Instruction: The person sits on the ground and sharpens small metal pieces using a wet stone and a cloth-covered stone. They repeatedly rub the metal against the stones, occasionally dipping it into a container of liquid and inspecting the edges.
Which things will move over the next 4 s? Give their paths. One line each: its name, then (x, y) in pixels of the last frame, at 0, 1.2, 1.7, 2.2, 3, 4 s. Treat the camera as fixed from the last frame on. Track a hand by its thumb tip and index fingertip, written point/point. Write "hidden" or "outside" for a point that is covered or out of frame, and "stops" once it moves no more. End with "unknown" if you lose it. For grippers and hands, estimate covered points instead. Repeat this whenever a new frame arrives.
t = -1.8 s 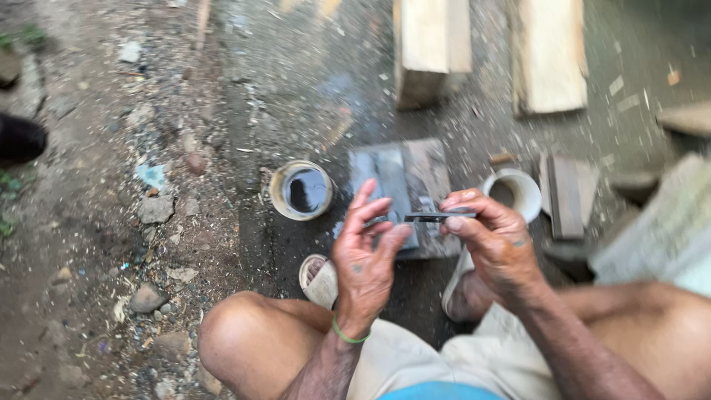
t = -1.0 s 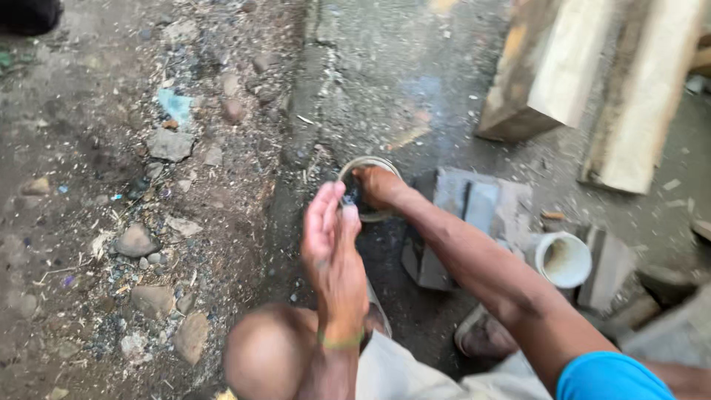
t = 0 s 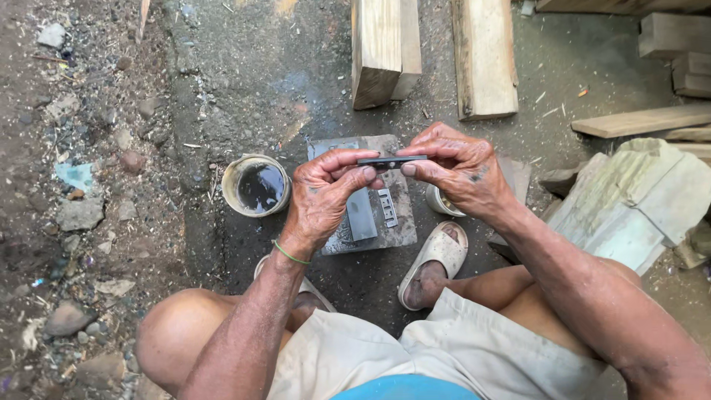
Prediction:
slotted metal planer blade: (391, 160) (408, 138) (412, 135) (428, 132) (389, 198) (387, 218)
left hand: (372, 178)/(375, 159) (396, 142)/(396, 118) (408, 135)/(410, 112) (383, 132)/(400, 116) (369, 196)/(371, 191) (368, 203)/(373, 197)
right hand: (410, 175)/(405, 159) (431, 172)/(428, 158) (435, 166)/(432, 149) (450, 163)/(451, 139) (408, 202)/(406, 205) (397, 219)/(404, 218)

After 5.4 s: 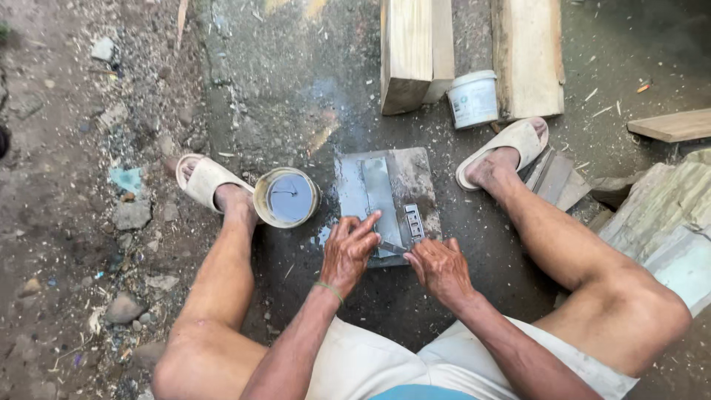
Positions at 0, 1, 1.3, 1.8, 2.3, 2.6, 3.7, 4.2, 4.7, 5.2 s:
slotted metal planer blade: (392, 248) (393, 240) (388, 229) (401, 289) (396, 217) (384, 165) (379, 186) (400, 246) (394, 251) (380, 207)
left hand: (372, 222)/(377, 223) (376, 222)/(375, 226) (372, 232)/(370, 217) (377, 260)/(374, 257) (379, 224)/(375, 224) (363, 210)/(374, 191) (361, 215)/(364, 205) (377, 221)/(377, 213) (375, 232)/(375, 222) (365, 226)/(362, 216)
right hand: (404, 240)/(414, 240) (409, 241)/(421, 243) (406, 247)/(415, 249) (408, 212)/(417, 213) (415, 239)/(427, 242) (414, 221)/(418, 220) (400, 224)/(408, 226) (413, 246)/(422, 248) (406, 247)/(416, 246) (401, 247)/(410, 250)

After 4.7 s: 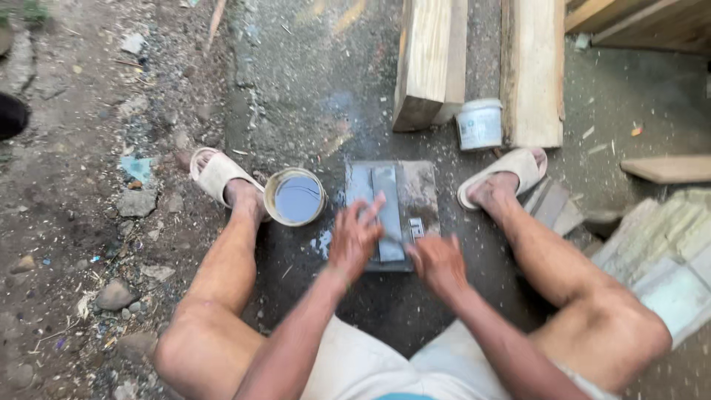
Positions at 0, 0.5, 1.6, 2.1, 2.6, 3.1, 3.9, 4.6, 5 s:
slotted metal planer blade: (394, 241) (384, 197) (394, 238) (410, 246) (410, 242) (404, 244) (422, 190) stops
slotted metal planer blade: (417, 229) (417, 229) (417, 229) (417, 229) (417, 229) (417, 229) (419, 228) (360, 219) (320, 213)
left hand: (378, 220)/(378, 209) (368, 214)/(367, 203) (390, 238)/(390, 234) (398, 246)/(399, 242) (393, 248)/(394, 239) (380, 235)/(381, 226) (356, 242)/(355, 232) (328, 295)/(312, 273) (341, 247)/(324, 226)
right hand: (407, 238)/(416, 238) (402, 238)/(410, 242) (410, 249)/(401, 232) (414, 254)/(417, 245) (409, 256)/(412, 245) (421, 263)/(425, 253) (411, 228)/(425, 230) (297, 198)/(302, 199) (332, 201)/(314, 192)

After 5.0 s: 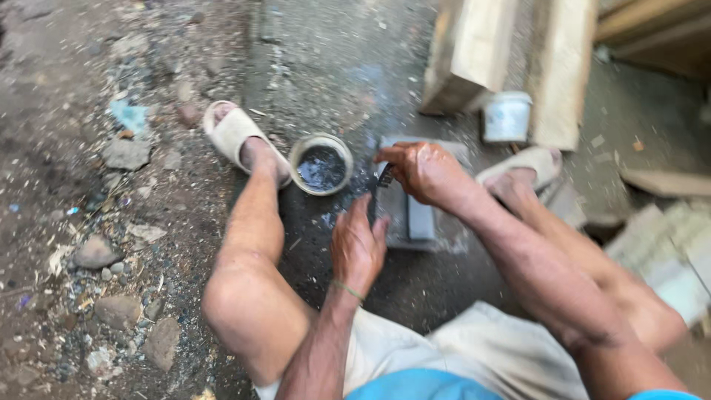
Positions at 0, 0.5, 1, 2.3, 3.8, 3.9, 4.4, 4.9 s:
slotted metal planer blade: (381, 180) (433, 200) (428, 212) (435, 189) (424, 194) (436, 212) (448, 179) (442, 221)
left hand: (393, 217)/(377, 195) (423, 204)/(413, 187) (421, 211)/(423, 202) (422, 173)/(429, 164) (415, 177)/(422, 175) (430, 183)/(433, 183) (429, 184)/(432, 180) (429, 201)/(433, 200)
right hand: (396, 170)/(380, 158) (451, 213)/(446, 216) (440, 226)/(441, 225) (446, 201)/(451, 202) (437, 211)/(439, 213) (447, 214)/(452, 214) (455, 205)/(460, 213) (452, 230)/(454, 227)

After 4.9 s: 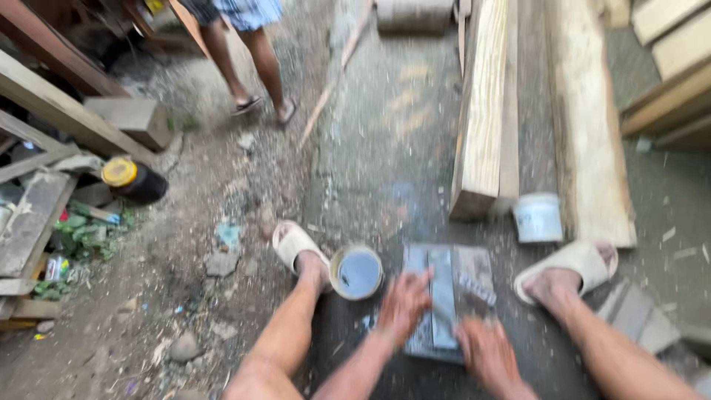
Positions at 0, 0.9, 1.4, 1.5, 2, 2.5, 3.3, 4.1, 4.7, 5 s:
slotted metal planer blade: (443, 317) (442, 325) (438, 279) (442, 363) (438, 324) (429, 252) (433, 266) (432, 292) (431, 276) (432, 317)
left hand: (424, 297)/(428, 296) (422, 314)/(427, 298) (420, 328)/(422, 308) (424, 338)/(423, 336) (421, 304)/(422, 301) (411, 267)/(412, 266) (420, 262)/(414, 263) (418, 277)/(415, 275) (415, 276)/(409, 276) (416, 286)/(412, 287)
right hand: (456, 326)/(460, 322) (455, 333)/(459, 333) (451, 311)/(456, 314) (453, 312)/(458, 313) (450, 326)/(454, 322) (442, 285)/(452, 291) (452, 286)/(457, 289) (448, 300)/(449, 300) (446, 293)/(450, 293) (444, 308)/(453, 311)

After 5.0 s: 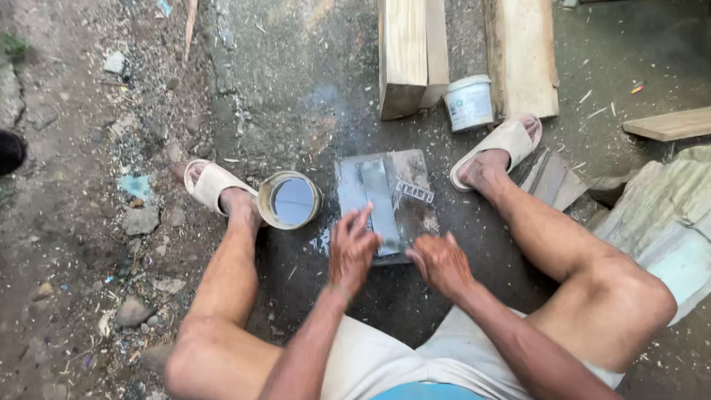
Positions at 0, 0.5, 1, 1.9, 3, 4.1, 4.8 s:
slotted metal planer blade: (394, 249) (381, 182) (393, 217) (398, 276) (387, 294) hidden (336, 200)
left hand: (375, 221)/(371, 223) (362, 208)/(362, 206) (376, 206)/(371, 179) (381, 254)/(381, 239) (386, 321)/(393, 288) (298, 191)/(296, 187) (319, 191)/(324, 184)
right hand: (406, 237)/(415, 238) (400, 209)/(410, 214) (413, 230)/(417, 232) (409, 264)/(413, 260) (403, 307)/(398, 296) (386, 236)/(385, 228) (366, 222)/(362, 198)

